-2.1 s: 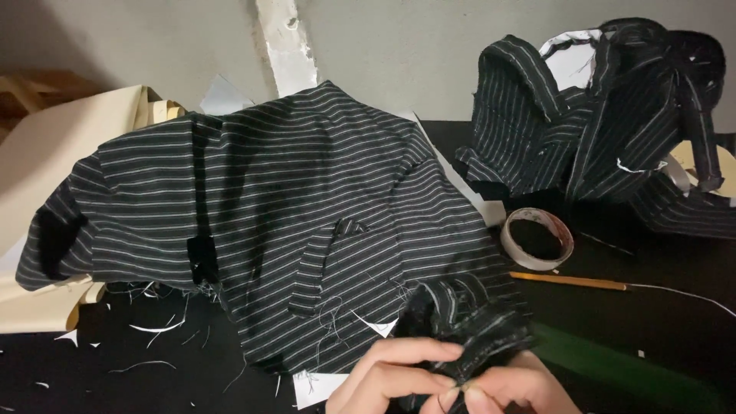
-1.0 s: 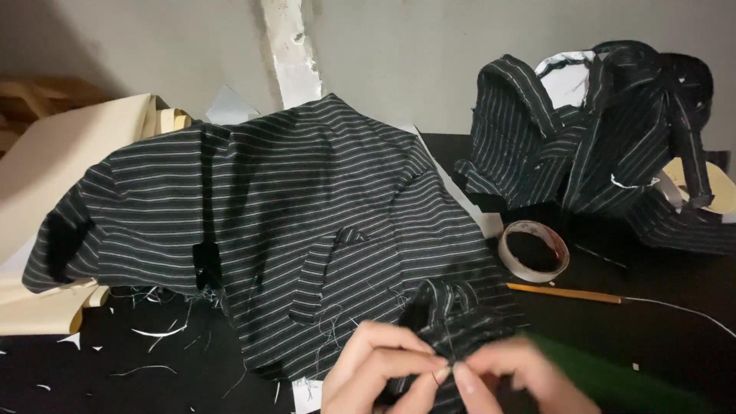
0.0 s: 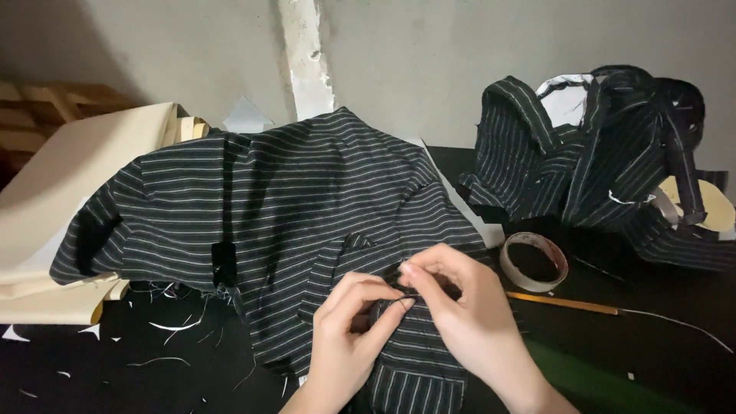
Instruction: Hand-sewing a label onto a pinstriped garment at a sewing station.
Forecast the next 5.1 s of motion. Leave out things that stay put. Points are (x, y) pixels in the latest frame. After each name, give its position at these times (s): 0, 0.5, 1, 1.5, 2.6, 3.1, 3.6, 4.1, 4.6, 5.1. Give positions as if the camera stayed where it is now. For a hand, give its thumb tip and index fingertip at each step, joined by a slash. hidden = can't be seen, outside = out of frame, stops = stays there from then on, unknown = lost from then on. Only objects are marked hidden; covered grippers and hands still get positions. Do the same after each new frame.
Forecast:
small black pinstriped garment piece: (421, 345) (431, 348) (456, 345) (455, 342) (442, 357) (441, 369) (438, 365) (419, 334) (415, 319) (400, 318)
sewing needle with thread: (403, 267) (442, 241) (443, 242) (439, 245) hidden hidden hidden hidden (408, 286) (394, 283)
left hand: (408, 306)/(403, 301) (421, 329)/(408, 319) (456, 389)/(434, 375) (462, 393)/(462, 384) (430, 340)/(431, 301) (430, 330)/(430, 313) (422, 320)/(423, 309) (389, 289)/(384, 287) (382, 289)/(374, 287) (378, 292)/(376, 287)
right hand: (407, 268)/(400, 273) (446, 236)/(437, 249) (448, 240)/(438, 250) (443, 243)/(434, 253) (704, 208)/(684, 213) (692, 249)/(663, 233) (714, 269)/(678, 267) (657, 301)/(641, 300) (420, 301)/(411, 295) (410, 296)/(404, 295)

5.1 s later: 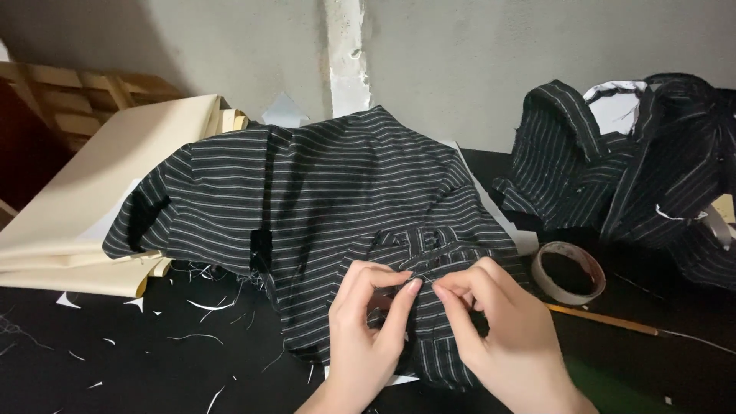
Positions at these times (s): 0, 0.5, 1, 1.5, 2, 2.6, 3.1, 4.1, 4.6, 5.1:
small black pinstriped garment piece: (435, 313) (432, 312) (432, 313) (434, 312) (436, 316) (443, 318) (463, 334) (475, 337) stops
sewing needle with thread: (428, 279) (427, 280) (424, 282) (427, 283) (427, 285) (428, 284) (440, 288) (617, 213) hidden hidden
left hand: (414, 286)/(412, 281) (414, 287)/(412, 284) (416, 290)/(416, 288) (416, 291)/(416, 289) (421, 293)/(422, 290) (413, 289)/(414, 284) (432, 303)/(434, 300) (438, 306)/(439, 304) (433, 303)/(436, 301) (429, 299)/(433, 282)
right hand: (444, 294)/(438, 292) (442, 295)/(441, 292) (441, 294)/(440, 293) (439, 296)/(439, 297) (439, 293)/(433, 294) (439, 305)/(435, 286) (441, 306)/(451, 275) (696, 212)/(692, 203) unknown

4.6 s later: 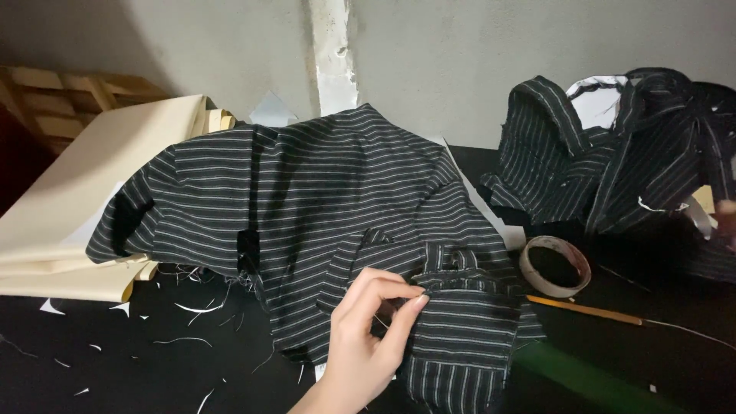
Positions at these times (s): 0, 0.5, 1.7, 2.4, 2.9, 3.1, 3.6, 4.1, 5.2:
small black pinstriped garment piece: (463, 330) (460, 327) (433, 317) (429, 315) (426, 317) (428, 319) (451, 330) (469, 337) (467, 326)
sewing needle with thread: hidden hidden (421, 284) (418, 284) (416, 283) (417, 285) (426, 282) (445, 284) hidden
left hand: (421, 299)/(423, 298) (417, 295)/(420, 279) (409, 289)/(407, 285) (409, 290)/(409, 291) (411, 291)/(410, 292) (409, 289)/(409, 287) (419, 296)/(419, 292) (444, 320)/(441, 315) (428, 308)/(428, 304)

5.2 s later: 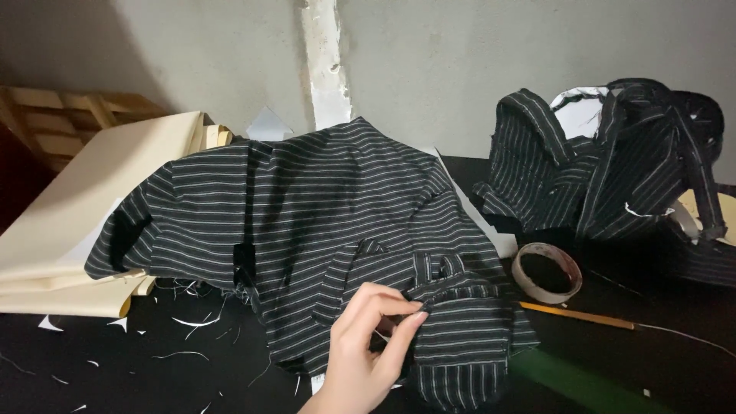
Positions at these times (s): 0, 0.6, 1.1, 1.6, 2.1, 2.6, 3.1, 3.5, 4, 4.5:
small black pinstriped garment piece: (460, 334) (457, 329) (450, 327) (444, 334) (431, 338) (427, 337) (428, 337) (435, 343) (454, 355) (472, 348)
sewing needle with thread: hidden hidden hidden (439, 295) (420, 302) (417, 301) (412, 299) (415, 306) (428, 293) (481, 254)
left hand: (421, 316)/(421, 313) (417, 309)/(415, 302) (410, 300)/(411, 291) (406, 306)/(407, 299) (407, 308)/(408, 301) (410, 310)/(408, 307) (405, 310)/(403, 304) (402, 305)/(402, 301) (427, 326)/(427, 322) (432, 328)/(435, 320)

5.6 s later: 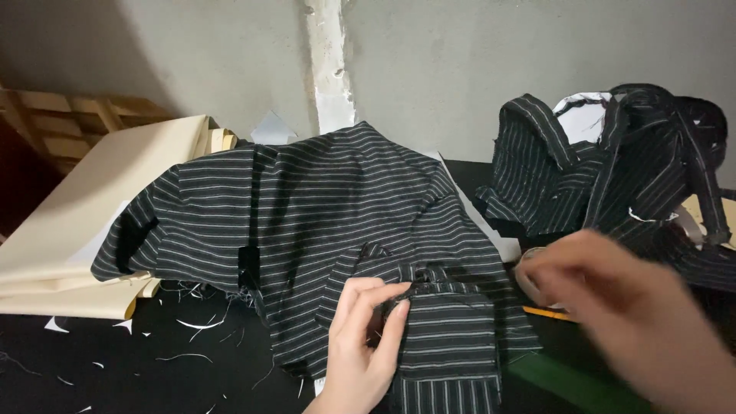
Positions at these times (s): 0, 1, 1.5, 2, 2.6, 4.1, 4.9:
small black pinstriped garment piece: (449, 343) (423, 340) (416, 335) (413, 335) (432, 346) (449, 350) (442, 344)
sewing needle with thread: hidden (419, 305) (412, 301) (409, 301) (415, 301) (579, 222) (527, 272)
left hand: (403, 308)/(409, 286) (404, 309)/(400, 301) (402, 308)/(398, 300) (401, 310)/(399, 302) (409, 311)/(409, 303) (414, 309)/(419, 294) (409, 302)/(408, 293)
right hand: (551, 284)/(522, 273) (430, 322)/(431, 319) (422, 312)/(421, 317) (419, 309)/(421, 313) (424, 315)/(431, 290) (616, 229)/(581, 220) (544, 282)/(519, 288)

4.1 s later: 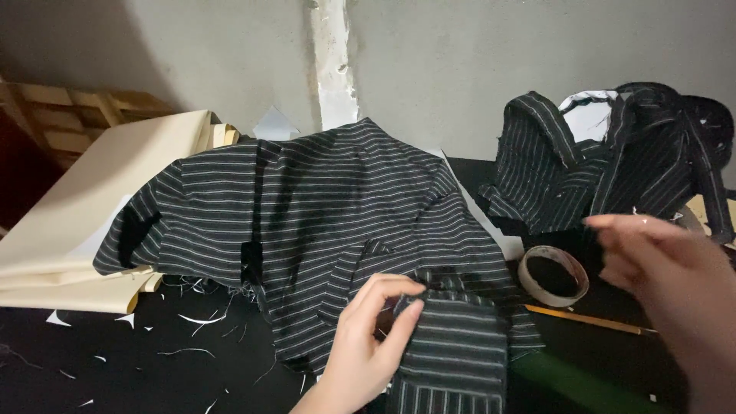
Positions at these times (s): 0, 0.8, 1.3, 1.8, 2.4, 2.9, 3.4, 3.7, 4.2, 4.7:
small black pinstriped garment piece: (453, 347) (445, 342) (435, 339) (426, 336) (424, 335) (418, 335) (421, 339) (425, 342) (469, 355) (470, 357)
sewing needle with thread: (584, 221) (532, 270) (438, 302) (424, 301) (417, 299) (413, 299) (410, 300) (409, 297) (463, 270) (628, 209)
left hand: (418, 306)/(423, 291) (413, 299)/(411, 291) (410, 303)/(406, 300) (403, 300)/(399, 297) (404, 301)/(399, 297) (405, 303)/(398, 298) (402, 299)/(398, 298) (403, 301)/(401, 298) (440, 329)/(436, 325) (440, 329)/(436, 324)
right hand: (622, 228)/(586, 219) (548, 281)/(524, 287) (455, 307)/(449, 320) (439, 315)/(439, 321) (433, 318)/(434, 324) (428, 317)/(427, 315) (414, 321)/(414, 303) (424, 325)/(416, 299) (483, 272)/(467, 272) (651, 217)/(629, 216)

